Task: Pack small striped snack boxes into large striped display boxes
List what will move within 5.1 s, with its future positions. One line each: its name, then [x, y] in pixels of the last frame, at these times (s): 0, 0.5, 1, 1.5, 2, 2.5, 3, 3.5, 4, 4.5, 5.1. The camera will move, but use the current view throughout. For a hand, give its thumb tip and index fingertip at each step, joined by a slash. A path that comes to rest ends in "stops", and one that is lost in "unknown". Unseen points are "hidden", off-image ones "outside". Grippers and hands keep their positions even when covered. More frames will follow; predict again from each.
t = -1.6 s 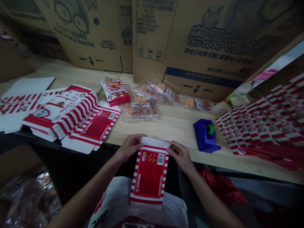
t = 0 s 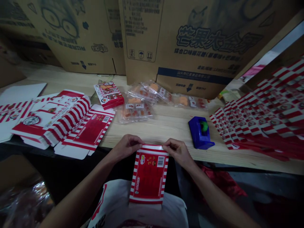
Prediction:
red striped snack box: [149, 175] [150, 178] [151, 180] [152, 175] [141, 159] [135, 177] [135, 181] [138, 152] [138, 153] [135, 151] [132, 141]
clear plastic candy packet: [135, 113] [135, 113] [135, 113] [135, 113] [135, 113] [135, 113] [135, 113] [135, 113] [128, 113] [137, 120] [175, 139]
left hand: [145, 148]/[145, 148] [144, 152]/[143, 155] [145, 153]/[144, 150] [149, 150]/[146, 145] [145, 133]/[143, 128] [159, 151]/[157, 150] [156, 156]/[155, 154] [117, 140]/[111, 133] [138, 175]/[143, 138] [138, 172]/[139, 137] [135, 154]/[133, 129]
right hand: [162, 147]/[163, 149] [167, 156]/[166, 149] [162, 154]/[160, 150] [209, 138]/[208, 141] [212, 151]/[210, 153] [174, 158]/[177, 162] [157, 163]/[156, 159] [150, 142]/[146, 139] [130, 109]/[134, 112] [126, 105]/[124, 101] [175, 124]/[165, 117]

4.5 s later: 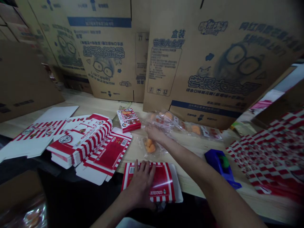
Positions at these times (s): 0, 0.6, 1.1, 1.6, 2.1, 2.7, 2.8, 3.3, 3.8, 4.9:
red striped snack box: [151, 182] [151, 169] [153, 173] [155, 176] [163, 176] [173, 227] outside [172, 226] [172, 225] outside
clear plastic candy packet: [154, 146] [195, 173] [186, 169] hidden hidden hidden hidden hidden hidden hidden
left hand: [154, 211]/[155, 165] [151, 186]/[150, 156] [156, 192]/[153, 159] [156, 195]/[154, 161] [169, 195]/[151, 158] [163, 194]/[159, 183] [162, 185]/[156, 186] [161, 185]/[160, 185] [159, 183]/[158, 181] [167, 187]/[164, 187]
right hand: [146, 131]/[144, 127] [193, 156]/[182, 146] [180, 158]/[174, 156] [179, 172]/[172, 160] [179, 180]/[190, 179] [183, 194]/[182, 191] [182, 190]/[182, 194] [180, 187]/[177, 189] [178, 184]/[179, 187] [188, 198]/[186, 191]

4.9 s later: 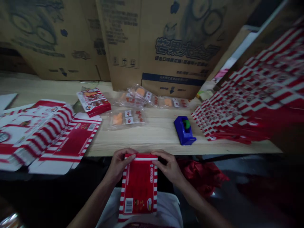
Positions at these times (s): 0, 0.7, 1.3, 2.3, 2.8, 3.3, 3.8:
red striped snack box: [140, 186] [140, 185] [140, 184] [140, 189] [109, 106] [90, 96] [91, 95]
left hand: [135, 156]/[134, 156] [136, 157]/[133, 159] [138, 156]/[134, 157] [141, 164]/[139, 165] [92, 139]/[73, 129] [89, 148]/[64, 132] [85, 164]/[43, 142]
right hand: [154, 158]/[153, 154] [192, 134]/[191, 136] [193, 147]/[193, 149] [146, 165]/[144, 166] [111, 103]/[115, 99] [91, 115]/[90, 114] [87, 138]/[94, 123]

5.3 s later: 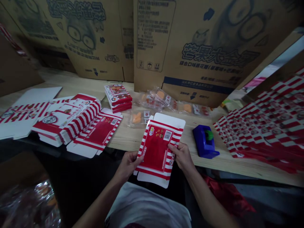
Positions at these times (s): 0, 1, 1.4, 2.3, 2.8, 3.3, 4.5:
red striped snack box: [158, 149] [157, 173] [159, 175] [160, 177] [161, 177] [160, 176] [146, 179]
left hand: [146, 157]/[147, 158] [150, 145]/[151, 146] [152, 148]/[152, 147] [153, 149]/[151, 152] [152, 151]/[152, 153] [153, 150]/[150, 147] [164, 153]/[162, 154]
right hand: [169, 145]/[167, 143] [173, 151]/[172, 148] [172, 153]/[171, 153] [172, 154]/[174, 156] [171, 162]/[170, 157] [215, 145]/[214, 149] [163, 160]/[169, 165]

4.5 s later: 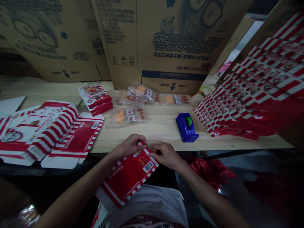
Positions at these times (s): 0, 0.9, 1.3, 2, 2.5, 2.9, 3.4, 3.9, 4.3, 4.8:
red striped snack box: [129, 176] [117, 155] [124, 133] [124, 138] [124, 139] [125, 138] [139, 165] [142, 176] stops
clear plastic candy packet: [129, 115] [127, 114] [146, 106] [158, 130] hidden hidden hidden hidden hidden hidden
left hand: [147, 147]/[146, 148] [86, 155]/[82, 158] [120, 151]/[109, 136] [129, 150]/[124, 127] [131, 152]/[124, 129] [134, 148]/[126, 128] [129, 151]/[125, 136] [135, 151]/[132, 152] [135, 150]/[135, 147] [134, 151]/[133, 150]
right hand: [148, 154]/[154, 157] [126, 122]/[120, 120] [151, 98]/[144, 87] [150, 119]/[146, 117] unknown

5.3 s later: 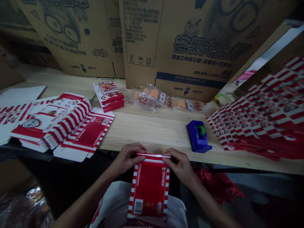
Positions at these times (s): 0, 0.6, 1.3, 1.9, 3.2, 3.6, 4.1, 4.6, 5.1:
red striped snack box: [150, 186] [149, 185] [149, 184] [156, 191] [103, 80] [106, 89] stops
red striped snack box: [88, 133] [88, 133] [88, 133] [88, 133] [94, 134] [86, 139] [129, 140] [150, 153] [154, 144]
left hand: [146, 156]/[146, 157] [149, 156]/[146, 158] [152, 156]/[148, 155] [163, 161]/[159, 160] [110, 139]/[89, 126] [95, 149]/[76, 129] [132, 159]/[117, 129] [146, 158]/[136, 135] [141, 156]/[142, 156]
right hand: [163, 158]/[163, 159] [209, 142]/[210, 144] [208, 154]/[206, 157] [165, 165]/[171, 162] [107, 87]/[108, 85] [107, 118]/[109, 115] [133, 150]/[132, 136] [157, 155]/[155, 144] [162, 143]/[162, 140]

